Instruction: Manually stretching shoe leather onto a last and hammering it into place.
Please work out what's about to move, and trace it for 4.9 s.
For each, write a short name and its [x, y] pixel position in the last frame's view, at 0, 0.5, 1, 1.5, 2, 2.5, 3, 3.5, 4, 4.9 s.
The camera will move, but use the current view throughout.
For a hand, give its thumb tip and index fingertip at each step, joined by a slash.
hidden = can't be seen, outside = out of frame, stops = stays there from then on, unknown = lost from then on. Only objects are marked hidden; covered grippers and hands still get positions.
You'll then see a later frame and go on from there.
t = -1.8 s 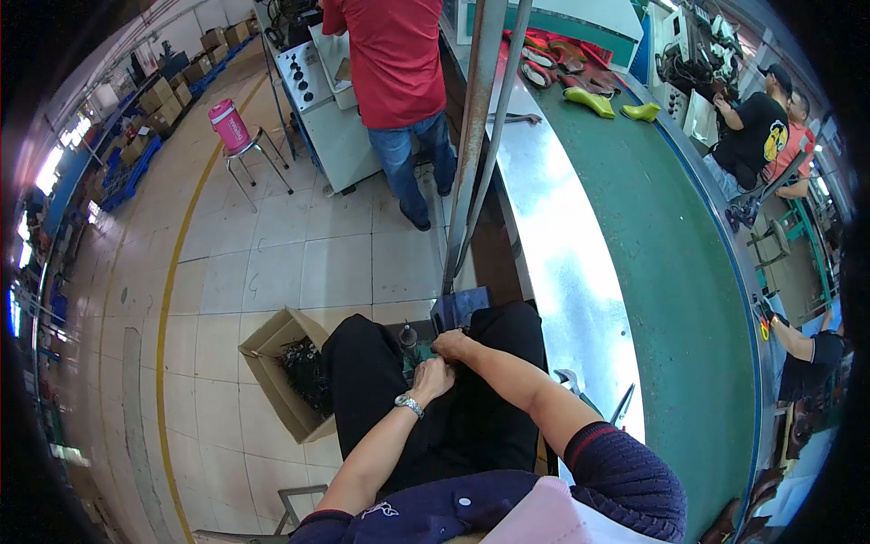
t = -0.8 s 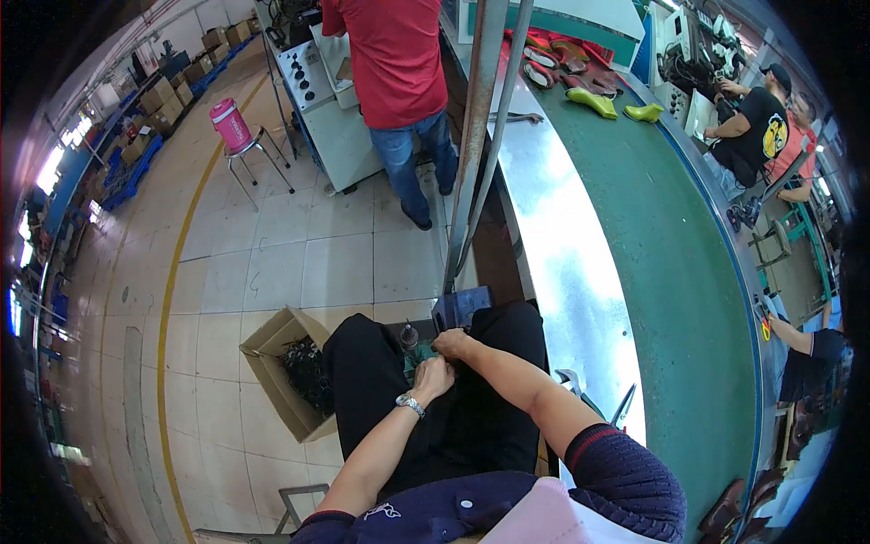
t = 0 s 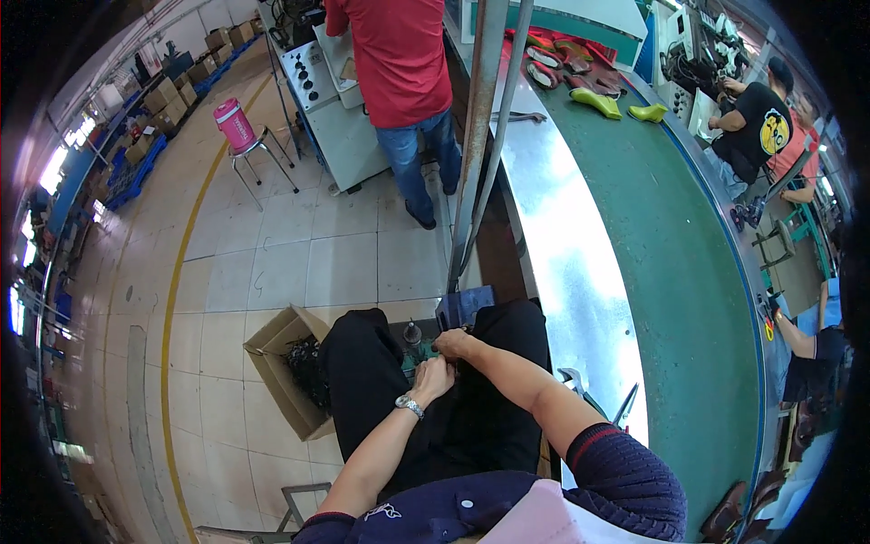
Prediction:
brown leather boot on a last: hidden hidden hidden hidden hidden hidden hidden hidden [636, 219] [647, 235]
right hand: [444, 357]/[439, 352] [445, 357]/[442, 354] [443, 357]/[438, 353] [441, 358]/[439, 354] [441, 357]/[436, 352] [439, 359]/[435, 354] [437, 355]/[433, 353] [434, 354]/[428, 351] [445, 330]/[435, 317] [627, 241]/[633, 236]

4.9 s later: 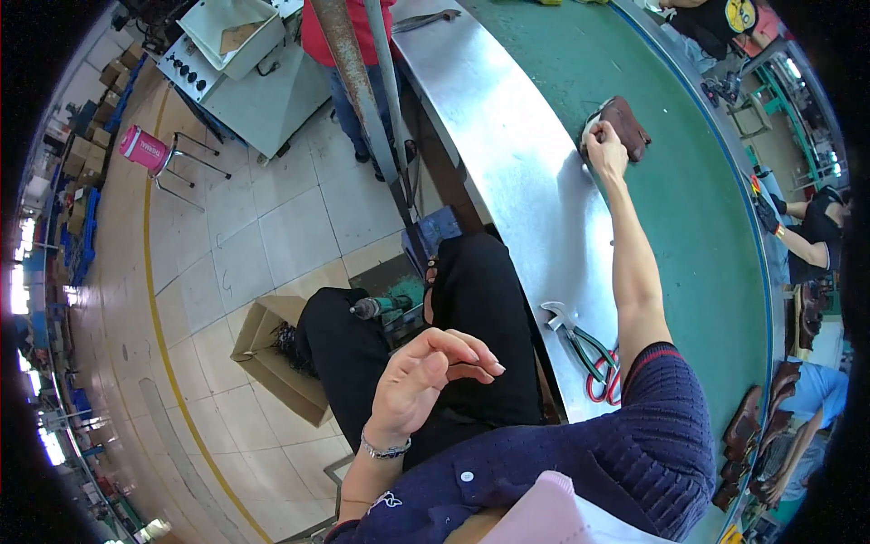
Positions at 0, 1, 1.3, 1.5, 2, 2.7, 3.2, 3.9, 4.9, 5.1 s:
brown leather boot on a last: [616, 131] [287, 486] [298, 454] [308, 448] [370, 405] [361, 386] [623, 279] [621, 251] [285, 411] [301, 416]
green-handled lasting pliers: [576, 337] [576, 337] [576, 337] [576, 337] [576, 337] [576, 337] [576, 337] [576, 337] [571, 317] [576, 321]
black zip tie: hidden [365, 359] [389, 379] [402, 385] hidden hidden hidden hidden [306, 372] [293, 354]
left hand: [433, 360]/[474, 362] [386, 367]/[337, 330] [413, 392]/[347, 325] [424, 387]/[354, 317] [428, 381]/[371, 315] [414, 388]/[358, 328] [591, 304]/[610, 226] [641, 264]/[616, 216] [308, 325]/[371, 310] [320, 349]/[377, 350]
right hand: [589, 133]/[595, 125] [404, 370]/[395, 324] [444, 363]/[411, 339] [452, 359]/[418, 333] [453, 403]/[427, 339] [543, 336]/[530, 309] [652, 280]/[647, 246] [661, 267]/[659, 245] [576, 337]/[583, 307] [575, 325]/[572, 306]

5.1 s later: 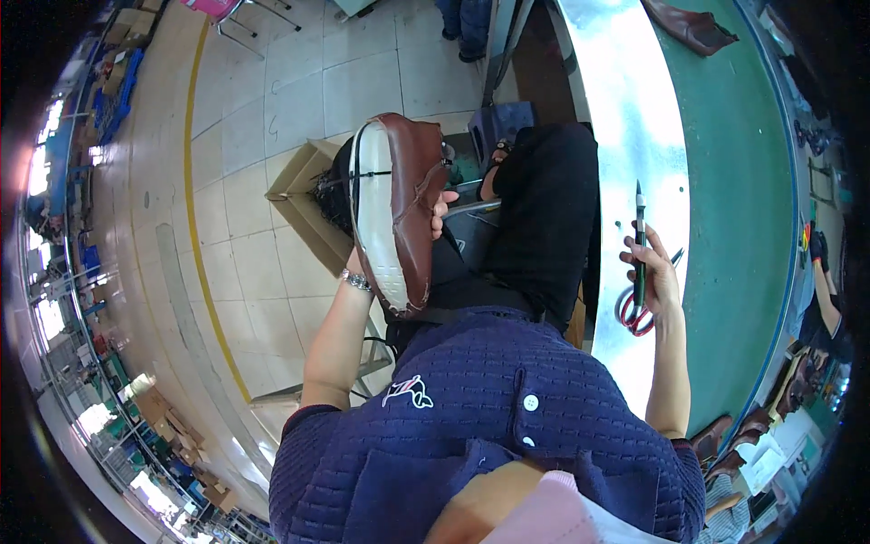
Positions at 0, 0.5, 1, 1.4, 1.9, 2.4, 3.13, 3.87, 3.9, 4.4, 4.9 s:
brown leather boot on a last: [396, 211] [452, 207] [458, 208] [463, 208] [464, 209] [463, 207] [456, 207] [452, 210] [451, 210] [457, 203] [457, 203]
green-handled lasting pliers: [639, 238] [544, 192] [479, 160] [480, 157] [479, 145] [456, 119] [454, 101] [638, 205] stops
red-handled scissors: [638, 305] [638, 305] [638, 305] [638, 305] [638, 305] [638, 305] [638, 305] [638, 305] [638, 305] [659, 289] [497, 250]
black zip tie: [364, 175] [434, 161] [453, 169] [456, 171] [454, 173] [454, 171] [447, 171] [437, 171] [437, 171] [435, 169] [448, 165]
left hand: [396, 176]/[453, 192] [435, 183]/[476, 183] [437, 128]/[444, 109] [440, 128]/[451, 113] [438, 125]/[449, 114] [439, 130]/[445, 113] [435, 136]/[440, 112] [453, 119]/[463, 114] [450, 120]/[461, 115] [395, 154]/[397, 119] [435, 168]/[429, 162]
right hand: [637, 241]/[635, 226] [548, 214]/[546, 166] [482, 167]/[489, 140] [487, 177]/[489, 135] [508, 180]/[493, 135] [495, 145]/[459, 95] [475, 141]/[444, 85] [646, 238]/[666, 226] [651, 250]/[669, 242] [653, 300]/[651, 293] [520, 260]/[494, 280]

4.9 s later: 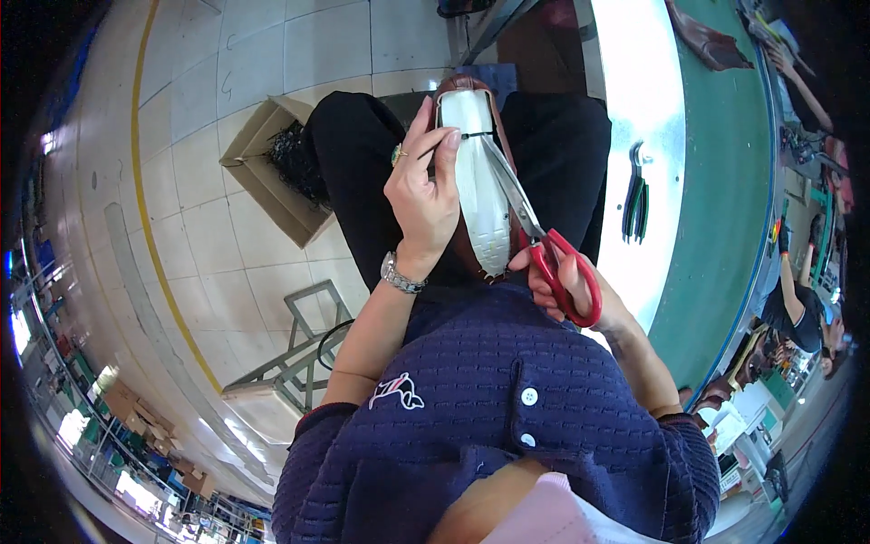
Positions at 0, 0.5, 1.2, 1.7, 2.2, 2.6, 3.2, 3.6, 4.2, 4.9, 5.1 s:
brown leather boot on a last: [476, 177] [476, 177] [476, 177] [483, 172] [511, 144] [525, 77] [542, 78] [529, 96] stops
green-handled lasting pliers: [636, 190] [636, 190] [636, 190] [636, 190] [636, 190] [640, 164] [656, 163] [631, 140] [655, 90] [624, 107] [627, 99]
red-handled scissors: [540, 242] [602, 253] [635, 263] stops
black zip tie: [469, 135] [472, 131] [462, 152] [455, 166] [271, 84] hidden hidden hidden hidden hidden hidden
left hand: [458, 137]/[448, 129] [466, 134]/[452, 120] [438, 138]/[436, 129] [455, 154]/[461, 150] [251, 94]/[239, 82] [453, 50]/[427, 19] [555, 40]/[533, 44] [540, 134]/[543, 63] [540, 136]/[551, 85] [546, 131]/[553, 82] [546, 129]/[553, 82]
right hand: [565, 256]/[517, 266] [581, 245]/[578, 256] [548, 236]/[579, 192] [497, 244]/[515, 172] [555, 178]/[578, 142] [607, 177]/[642, 165] [636, 162]/[649, 134] [602, 134]/[585, 82] [636, 108]/[634, 54] [612, 119]/[608, 56] [611, 109]/[617, 46]

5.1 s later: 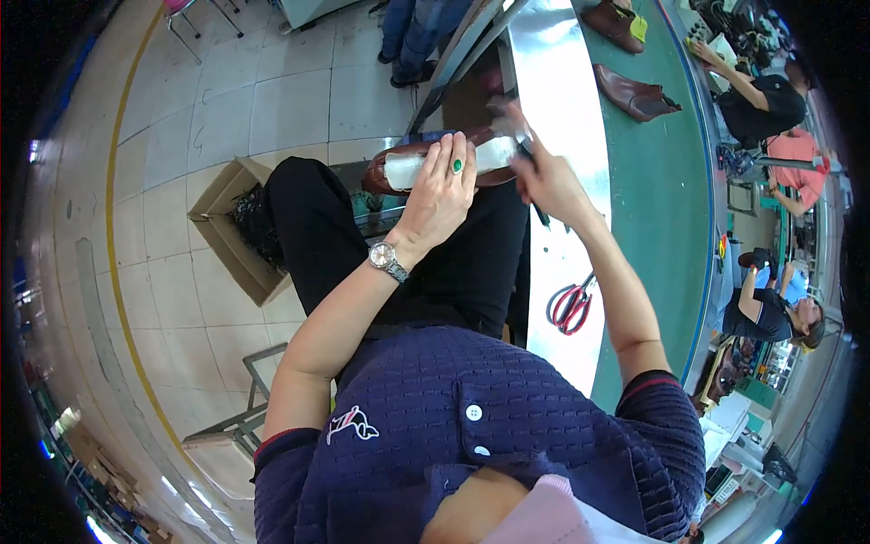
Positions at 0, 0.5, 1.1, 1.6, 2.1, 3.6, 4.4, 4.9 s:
brown leather boot on a last: [449, 162] [441, 164] [449, 159] [444, 160] [439, 162] [401, 235] stops
green-handled lasting pliers: [523, 147] [501, 136] [453, 141] [446, 141] [437, 144] [404, 244] [374, 205] [366, 234]
left hand: [466, 186]/[467, 143] [463, 180]/[464, 150] [441, 181]/[438, 145] [440, 179]/[439, 150] [414, 195]/[405, 143] [379, 198]/[393, 172] [398, 228]/[390, 181] [387, 240]/[376, 202]
right hand: [518, 159]/[520, 102] [509, 173]/[489, 112] [484, 174]/[461, 117] [475, 182]/[455, 118] [453, 178]/[445, 106] [447, 259]/[402, 215] [421, 220]/[379, 184] [415, 244]/[367, 208]

